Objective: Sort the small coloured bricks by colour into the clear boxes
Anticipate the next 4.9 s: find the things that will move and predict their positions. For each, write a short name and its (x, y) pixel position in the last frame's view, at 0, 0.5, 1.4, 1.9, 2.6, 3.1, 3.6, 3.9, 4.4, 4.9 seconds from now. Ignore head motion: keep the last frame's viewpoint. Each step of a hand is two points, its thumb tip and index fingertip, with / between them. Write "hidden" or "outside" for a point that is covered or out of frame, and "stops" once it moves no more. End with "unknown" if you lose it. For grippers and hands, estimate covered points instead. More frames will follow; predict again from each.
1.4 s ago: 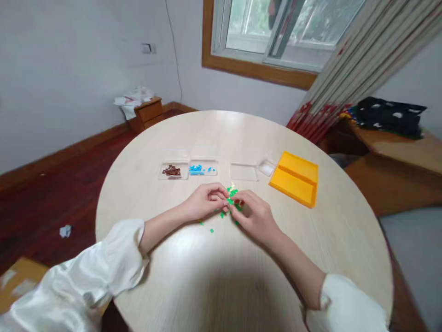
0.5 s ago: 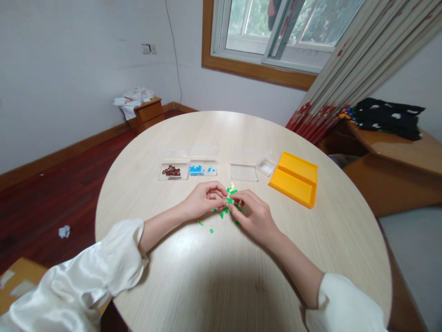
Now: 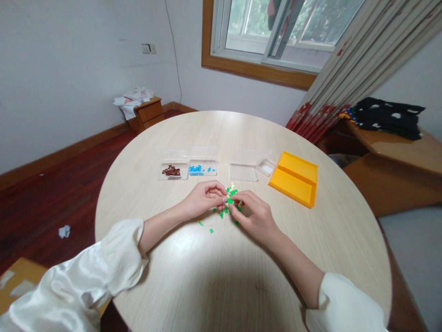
green rectangular brick: (231, 201) (250, 180) (250, 170) (238, 173) stops
long green brick: hidden hidden hidden hidden hidden (233, 189) (242, 179) (243, 179) (243, 182) (246, 174)
left hand: (231, 201)/(225, 196) (224, 190)/(219, 190) (201, 170)/(197, 170) (205, 175)/(204, 176) (207, 181)/(211, 181) (209, 177)/(212, 178) (214, 176)/(216, 177) stops
right hand: (233, 205)/(228, 202) (251, 184)/(249, 182) (251, 172)/(249, 168) (241, 181)/(236, 179) (235, 193)/(231, 191) (237, 193)/(236, 195) (247, 184)/(239, 177) (247, 183)/(240, 176) (245, 182)/(245, 179) (250, 178)/(248, 177)

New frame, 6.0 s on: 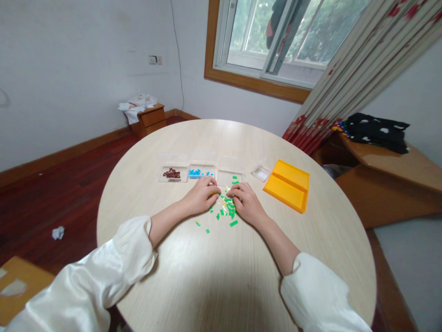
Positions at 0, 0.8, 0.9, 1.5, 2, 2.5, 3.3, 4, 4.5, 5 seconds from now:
small green brick: hidden hidden hidden hidden (219, 192) (220, 191) (220, 190) (224, 193) (227, 190) (240, 179)
right hand: (235, 195)/(226, 199) (234, 195)/(225, 193) (233, 194)/(225, 194) (228, 196)/(225, 198) (231, 194)/(230, 198) (233, 194)/(231, 196) (232, 192)/(225, 190) (226, 195)/(223, 193) (228, 192)/(224, 192) (240, 180)/(238, 176)

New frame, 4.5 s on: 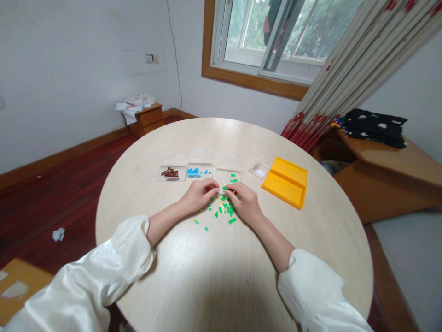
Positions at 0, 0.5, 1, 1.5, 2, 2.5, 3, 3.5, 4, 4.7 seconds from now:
small green brick: (224, 188) (238, 177) (236, 180) stops
left hand: (219, 190)/(219, 192) (216, 187)/(216, 191) (213, 184)/(213, 189) (208, 182)/(209, 186) stops
right hand: (226, 190)/(222, 190) (237, 178)/(236, 174) (239, 178)/(237, 178) (232, 192)/(224, 193) (229, 198)/(221, 202) (228, 196)/(221, 197) (222, 197)/(217, 198) (228, 197)/(217, 196) (225, 196)/(218, 196) (226, 196)/(223, 200)

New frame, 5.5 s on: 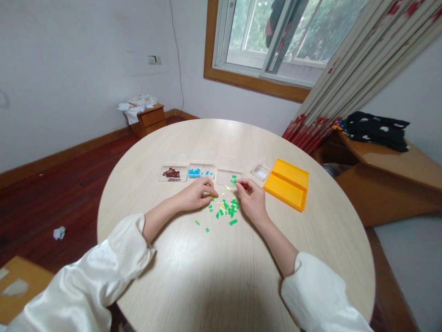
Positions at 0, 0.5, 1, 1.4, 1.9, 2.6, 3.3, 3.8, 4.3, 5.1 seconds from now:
tiny green brick: (237, 182) (240, 179) (222, 173) stops
small green brick: hidden hidden (215, 189) (218, 192) (218, 193) (240, 180) stops
right hand: (237, 184)/(235, 183) (241, 180)/(240, 179) (242, 180)/(239, 177) (221, 195)/(214, 191) (221, 196)/(215, 196) (241, 182)/(238, 179) (237, 204)/(229, 204) (237, 202)/(232, 202) (237, 202)/(232, 204) (239, 199)/(237, 202)

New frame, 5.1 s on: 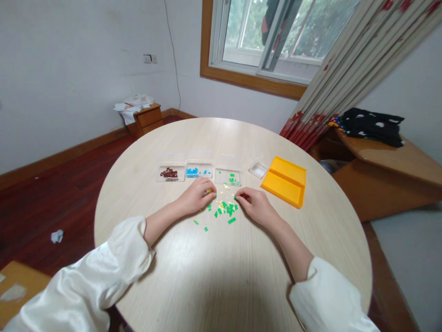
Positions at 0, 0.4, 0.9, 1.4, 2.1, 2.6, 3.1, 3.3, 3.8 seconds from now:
tiny green brick: hidden hidden hidden hidden (214, 187) (221, 196) (241, 175) (238, 177) (226, 180)
right hand: (237, 197)/(235, 200) (241, 191)/(238, 190) (244, 188)/(242, 187) (242, 187)/(241, 189) (241, 186)/(235, 180) (222, 199)/(219, 198) (243, 180)/(239, 175) (242, 182)/(236, 176) (237, 200)/(233, 200)

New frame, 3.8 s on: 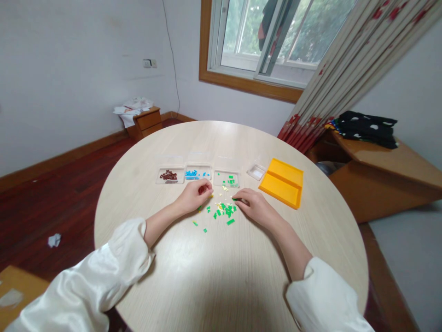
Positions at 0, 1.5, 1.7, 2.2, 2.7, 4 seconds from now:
green square brick: (233, 199) (242, 184) (244, 181) (237, 180) stops
left hand: (212, 191)/(210, 194) (213, 192)/(211, 195) (212, 193)/(211, 195) (213, 192)/(211, 195) (212, 192)/(213, 195) (215, 203)/(217, 205)
right hand: (236, 201)/(231, 202) (242, 185)/(243, 184) (243, 181)/(246, 181) (241, 180)/(241, 178) (235, 194)/(232, 195) (224, 207)/(222, 208)

